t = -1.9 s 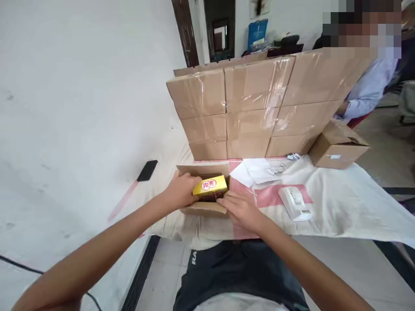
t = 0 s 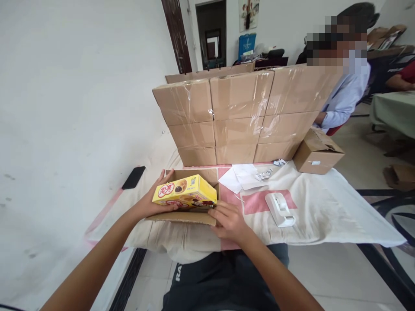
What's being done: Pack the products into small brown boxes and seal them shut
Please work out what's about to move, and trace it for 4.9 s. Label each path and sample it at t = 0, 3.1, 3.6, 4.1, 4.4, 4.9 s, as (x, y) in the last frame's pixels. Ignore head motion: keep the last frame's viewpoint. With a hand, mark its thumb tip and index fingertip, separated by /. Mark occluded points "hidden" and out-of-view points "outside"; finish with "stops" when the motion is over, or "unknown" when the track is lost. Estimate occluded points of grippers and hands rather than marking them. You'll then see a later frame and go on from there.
long brown box with torn flap: (187, 207) (212, 207) stops
right hand: (212, 217)/(206, 215) (296, 211)/(288, 209) (292, 210)/(289, 217) (290, 206)/(301, 218) (295, 222)/(308, 238) (301, 226)/(306, 242)

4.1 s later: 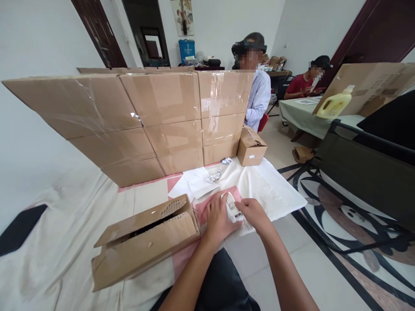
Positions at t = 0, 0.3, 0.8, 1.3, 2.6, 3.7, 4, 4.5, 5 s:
long brown box with torn flap: (147, 240) (147, 240) (147, 240) (147, 240) (154, 226) (142, 230) (147, 231) (151, 230) (152, 234)
strip of clear tape: hidden (244, 220) (246, 223) (218, 253) (178, 221) (175, 223) (171, 237) (175, 241) (179, 244)
left hand: (239, 222)/(228, 194) (239, 220)/(228, 194) (239, 222)/(231, 196) (200, 258)/(202, 268) (144, 233)/(143, 232) (123, 236)/(115, 212) (127, 235)/(137, 220) (129, 239)/(135, 227) (133, 246)/(136, 246)
right hand: (236, 203)/(245, 212) (242, 217)/(253, 229) (244, 223)/(250, 237) (205, 268)/(209, 282) (158, 232)/(154, 207) (143, 216)/(144, 221) (142, 224)/(146, 229) unknown

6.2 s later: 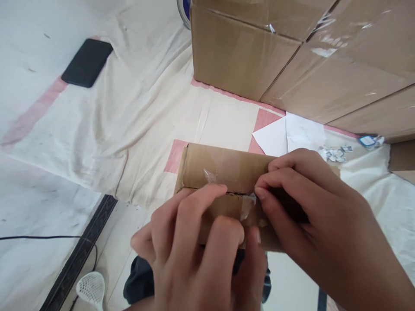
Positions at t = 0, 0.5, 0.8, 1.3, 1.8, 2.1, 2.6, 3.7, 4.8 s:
long brown box with torn flap: (252, 197) (252, 197) (251, 198) (246, 199) (248, 199) (243, 194) (203, 160) stops
strip of clear tape: (247, 206) (248, 203) (246, 200) (239, 201) (241, 202) (234, 177) (225, 146) stops
crumpled label scraps: (335, 155) (335, 155) (335, 155) (335, 155) (335, 155) (335, 155) (336, 152) (355, 159) (349, 161)
left hand: (243, 227)/(239, 230) (247, 237)/(253, 213) (248, 236)/(252, 215) (248, 238)/(251, 216) (251, 243)/(250, 214) (223, 208)/(242, 187) (316, 292)/(306, 275) (345, 182)/(365, 183) (333, 159)/(331, 164)
right hand: (267, 187)/(263, 199) (262, 185)/(260, 196) (260, 185)/(259, 194) (254, 181)/(268, 197) (251, 182)/(269, 185) (359, 187)/(370, 187) (344, 160)/(341, 154) (362, 156)/(356, 153) (355, 163)/(352, 159)

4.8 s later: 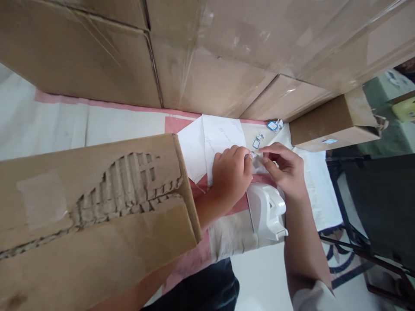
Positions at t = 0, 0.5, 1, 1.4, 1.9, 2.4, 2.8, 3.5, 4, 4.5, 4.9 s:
crumpled label scraps: (256, 158) (255, 158) (254, 154) (253, 155) (249, 157) (254, 157) (257, 156) (270, 134) (261, 131) stops
white label sheet: (222, 140) (222, 140) (222, 140) (222, 140) (222, 140) (222, 140) (222, 140) (226, 145) (233, 164) (262, 149) (230, 118)
left hand: (248, 156)/(248, 160) (248, 157)/(248, 163) (247, 159)/(250, 155) (244, 161)/(254, 153) (242, 165)/(249, 157) (242, 161)/(251, 157) (246, 160)/(251, 160) (247, 185)/(242, 162) (223, 165)/(224, 165) (254, 185)/(250, 175) (215, 174)/(212, 155)
right hand: (262, 157)/(259, 154) (261, 157)/(259, 158) (278, 146)/(276, 148) (286, 148)/(282, 152) (268, 149)/(271, 150) (277, 126)/(275, 128) (282, 129)/(280, 136) (277, 130)/(278, 133) (282, 156)/(275, 131) (289, 168)/(280, 144) (261, 145)/(265, 128)

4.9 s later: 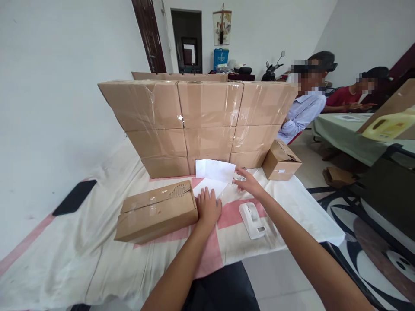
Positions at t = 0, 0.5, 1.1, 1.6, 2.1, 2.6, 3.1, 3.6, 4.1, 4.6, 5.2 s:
long brown box with torn flap: (158, 211) (158, 211) (158, 211) (158, 211) (158, 211) (158, 211) (158, 211) (158, 211) (157, 210) (149, 220) (148, 220)
white label sheet: (215, 171) (237, 175) (235, 238) (229, 250) (222, 250) (219, 242) (228, 189) (225, 190) stops
small white sticker: hidden hidden hidden hidden hidden (200, 231) (192, 232) (193, 229) (201, 200) (190, 208) (187, 209)
left hand: (217, 200)/(214, 191) (215, 201)/(219, 201) (238, 243)/(232, 218) (235, 264)/(243, 241) (226, 261)/(225, 252) (199, 241)/(203, 242) (185, 231)/(190, 232) (189, 228)/(186, 230) (186, 221)/(179, 187) (172, 225)/(173, 192) (172, 223)/(175, 191)
right hand: (232, 179)/(234, 172) (259, 178)/(259, 175) (252, 249)/(258, 212) (246, 267)/(244, 239) (236, 263)/(234, 241) (231, 243)/(228, 226) (234, 170)/(230, 164) (189, 225)/(197, 234) (201, 198)/(201, 204) (190, 207)/(188, 211) (187, 211)/(189, 213)

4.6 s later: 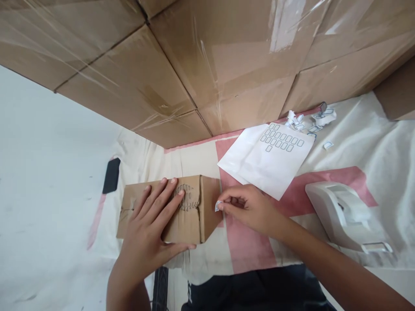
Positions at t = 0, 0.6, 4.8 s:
long brown box with torn flap: (172, 210) (171, 209) outside
right hand: (217, 206)/(217, 211) (215, 207)/(218, 212) (102, 189)/(68, 166)

